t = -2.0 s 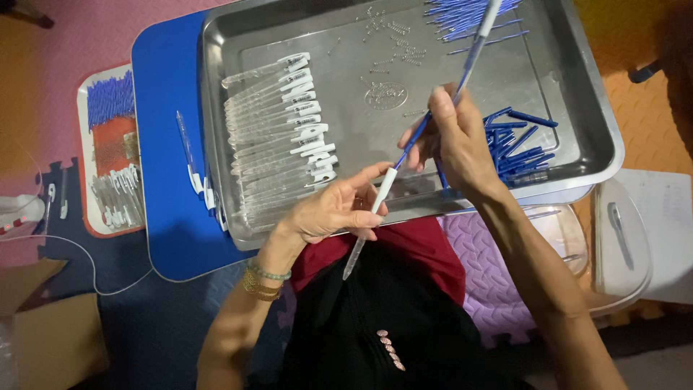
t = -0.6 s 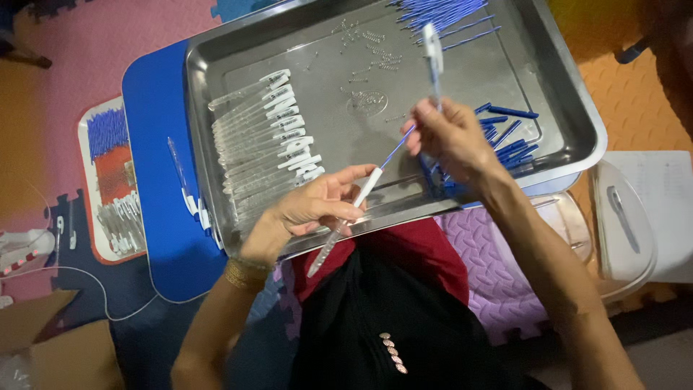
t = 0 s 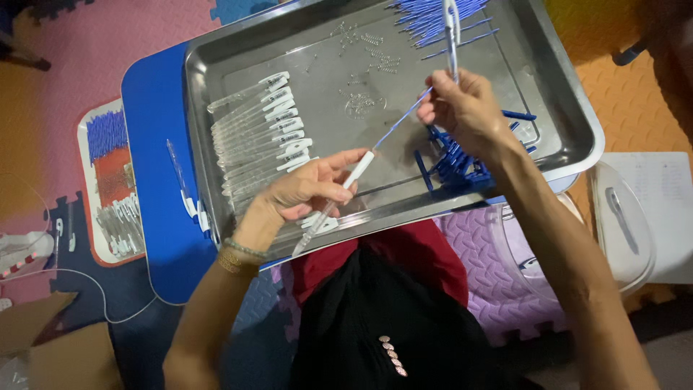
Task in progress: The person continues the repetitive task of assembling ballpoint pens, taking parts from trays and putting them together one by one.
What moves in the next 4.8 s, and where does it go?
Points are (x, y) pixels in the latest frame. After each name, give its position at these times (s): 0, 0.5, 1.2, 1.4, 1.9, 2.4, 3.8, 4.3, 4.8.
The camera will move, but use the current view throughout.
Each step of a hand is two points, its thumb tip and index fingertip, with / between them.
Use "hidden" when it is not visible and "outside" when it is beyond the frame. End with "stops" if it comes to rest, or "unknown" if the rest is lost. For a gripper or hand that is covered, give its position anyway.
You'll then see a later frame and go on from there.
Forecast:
clear pen with white clip and blue button: (453, 46) (456, 41) (547, 22) (544, 19) (570, 52) (602, 95) (357, 68) (420, 93) (367, 134)
clear pen barrel with white clip: (334, 204) (340, 145) (364, 115) (358, 80) (342, 114) (228, 79) (247, 89) stops
clear pen barrel with white clip: (180, 179) (180, 179) (180, 179) (180, 179) (180, 179) (180, 179) (180, 179) (147, 187) (256, 183)
thin blue ink refill: (404, 118) (409, 105) (471, 63) (468, 60) (454, 65) stops
left hand: (349, 200)/(376, 154) (382, 136)/(382, 119) (401, 109)/(396, 95) (382, 66)/(380, 58) (367, 108)/(357, 118) (250, 73)/(258, 60) (193, 152)/(176, 146) (158, 179)/(149, 164) (268, 171)/(261, 163)
right hand: (432, 77)/(428, 86) (433, 67)/(431, 80) (520, 27)/(513, 38) (520, 23)/(514, 32) (550, 3)/(534, 11) (593, 103)/(546, 115) (357, 84)/(352, 101) (422, 124)/(399, 126) (350, 178)/(343, 157)

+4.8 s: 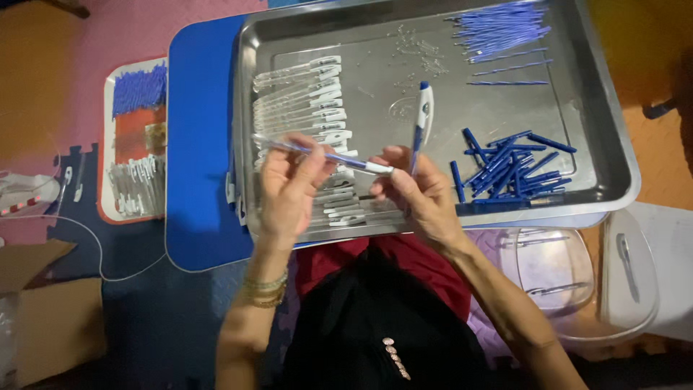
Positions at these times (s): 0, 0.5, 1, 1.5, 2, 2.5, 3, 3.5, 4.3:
clear pen with white clip and blue button: (419, 132) (435, 130) (508, 156) (490, 180) (492, 176) (468, 231) (535, 129) (532, 106) (532, 122)
clear pen barrel with white clip: (323, 155) (387, 194) (394, 191) (401, 192) (401, 193) (402, 200) (410, 200) (406, 228) (395, 232)
dark blue plunger tube: hidden hidden (407, 142) (411, 145) (411, 144) (413, 145) (438, 154) (467, 164) hidden
left hand: (318, 149)/(311, 141) (390, 207)/(400, 180) (396, 195)/(408, 178) (405, 198)/(413, 172) (409, 199)/(415, 174) (410, 199)/(413, 177) (416, 203)/(426, 182) (416, 229)/(434, 191) (405, 234)/(427, 190)
right hand: (394, 172)/(388, 151) (424, 168)/(422, 165) (500, 151)/(466, 162) (415, 181)/(430, 175) (419, 177)/(435, 173) (409, 191)/(423, 188) (477, 142)/(462, 133) (497, 124)/(485, 139) (517, 146)/(519, 147)

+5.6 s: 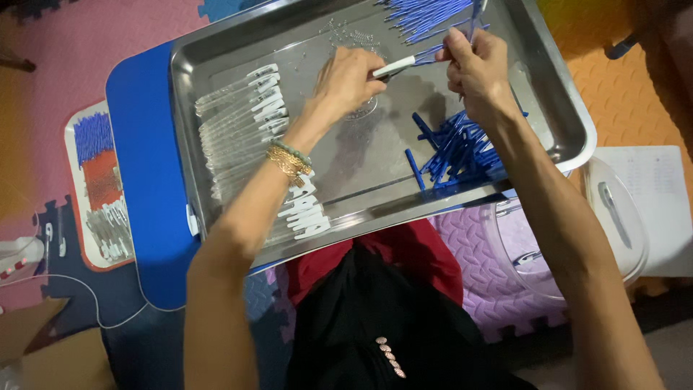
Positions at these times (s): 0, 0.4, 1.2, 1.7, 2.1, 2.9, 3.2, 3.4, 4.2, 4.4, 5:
clear pen with white clip and blue button: (475, 19) (509, 16) (436, 43) (554, 79) (522, 97) (380, 163) (383, 168) (376, 186) (435, 160) (435, 166) (433, 168)
clear pen barrel with white clip: (363, 78) (333, 74) (235, 74) (229, 78) stops
clear pen barrel with white clip: (192, 214) (192, 214) (192, 214) (192, 214) (166, 202) (305, 201) (303, 189) (302, 175) (326, 206) (329, 204) (338, 202)
thin blue ink refill: (431, 52) (446, 60) (442, 54) (438, 49) stops
dark blue plunger tube: hidden hidden hidden hidden hidden hidden (250, 178) (261, 144) (335, 144) (337, 145) (348, 147)
left hand: (387, 87)/(386, 80) (344, 83)/(350, 74) (224, 92)/(240, 56) (187, 201)/(167, 176) (180, 216)/(168, 194) (292, 209)/(291, 179) (311, 197)/(262, 130) (308, 171)/(284, 143) (321, 176)/(348, 167) (324, 176)/(350, 171) (341, 180)/(359, 171)
right hand: (452, 31)/(445, 52) (485, 31)/(485, 42) (447, 56)/(453, 70) (527, 102)/(514, 98) (495, 121)/(484, 114) (366, 187)/(359, 182) (371, 201)/(366, 192) (355, 214)/(357, 204) (368, 177)/(379, 167) (369, 181)/(379, 171) (366, 182)/(373, 174)

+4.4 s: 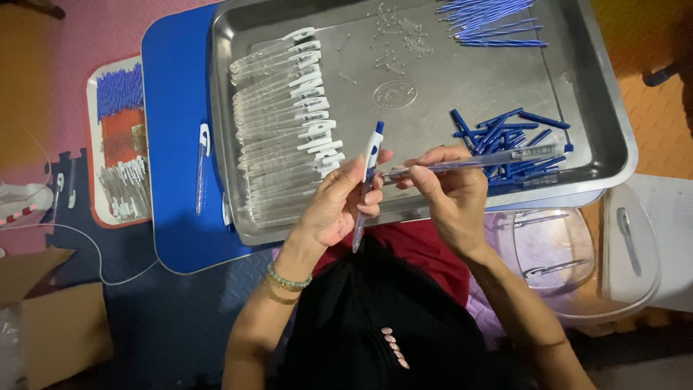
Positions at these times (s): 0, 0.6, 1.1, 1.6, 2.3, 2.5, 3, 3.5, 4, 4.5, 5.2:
clear pen with white clip and blue button: (482, 161) (478, 165) (442, 233) (464, 111) (601, 31) (643, 44) (521, 103) (538, 37) (581, 11) (572, 0) (416, 34)
clear pen barrel with white clip: (367, 186) (376, 186) (376, 182) (382, 191) (395, 206) (398, 206) (396, 195) (391, 188) (377, 183) (369, 139) (348, 59)
thin blue ink refill: hidden hidden hidden hidden (448, 152) (453, 152) (438, 144) (449, 128) (493, 59) (508, 49) (508, 49)
dark blue plunger tube: (379, 129) (390, 132) (381, 125) (422, 120) (488, 111) (521, 105) hidden hidden hidden hidden hidden
left hand: (362, 158)/(387, 157) (378, 165)/(396, 158) (378, 161)/(391, 150) (393, 167)/(410, 151) (412, 179)/(436, 157) (417, 178)/(440, 156) (414, 166)/(437, 151) (408, 155)/(427, 141) (396, 148)/(414, 139) (395, 131)/(405, 110) (355, 64)/(356, 70)
right hand: (410, 168)/(421, 160) (405, 170)/(413, 163) (383, 183)/(386, 180) (420, 136)/(410, 129) (534, 66)/(518, 72) (587, 63)/(565, 67) (529, 129)/(531, 115) (493, 87)/(480, 93) (545, 20)/(539, 31) (527, 41)/(510, 50) (405, 72)/(393, 79)

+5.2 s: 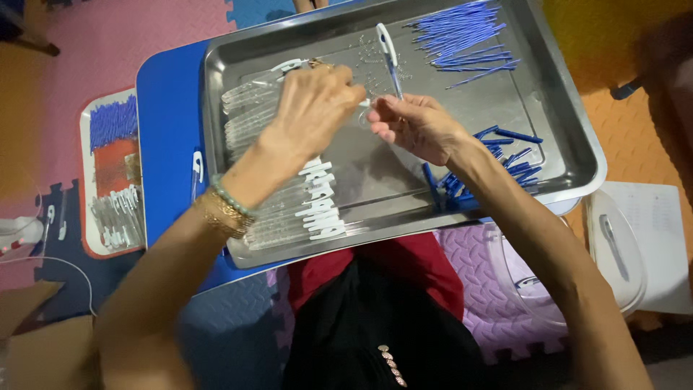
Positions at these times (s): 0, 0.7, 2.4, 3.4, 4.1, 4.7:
clear pen with white clip and blue button: (392, 67) (374, 64) (449, 306) (437, 188) (439, 192) (455, 165)
clear pen barrel with white clip: (330, 92) (241, 82) (255, 80) stops
clear pen barrel with white clip: (195, 184) hidden (176, 186) (346, 205) (348, 209) (350, 214)
dark blue plunger tube: hidden hidden (159, 138) (351, 152) (354, 154) (364, 160)
left hand: (338, 95)/(339, 100) (275, 83)/(274, 68) (189, 193)/(172, 171) (358, 210)/(359, 190) (362, 210)/(363, 188) (363, 218)/(366, 192)
right hand: (384, 100)/(374, 107) (376, 98)/(376, 95) outside (367, 196)/(375, 186) (360, 194)/(368, 188) (397, 166)/(389, 173)

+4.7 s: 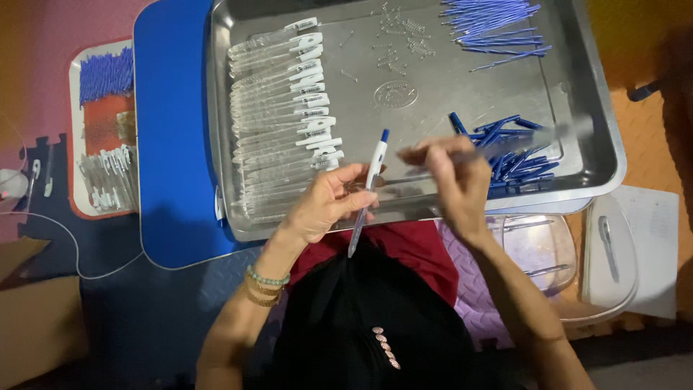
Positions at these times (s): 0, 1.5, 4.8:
clear pen with white clip and blue button: (487, 149) (511, 114) hidden
clear pen barrel with white clip: (368, 193) (370, 229) (274, 30)
thin blue ink refill: hidden (414, 169) (511, 61)
left hand: (378, 197)/(382, 171) (384, 232)/(403, 179) (204, 123)/(189, 97)
right hand: (424, 146)/(413, 153) (507, 146)/(511, 133) unknown

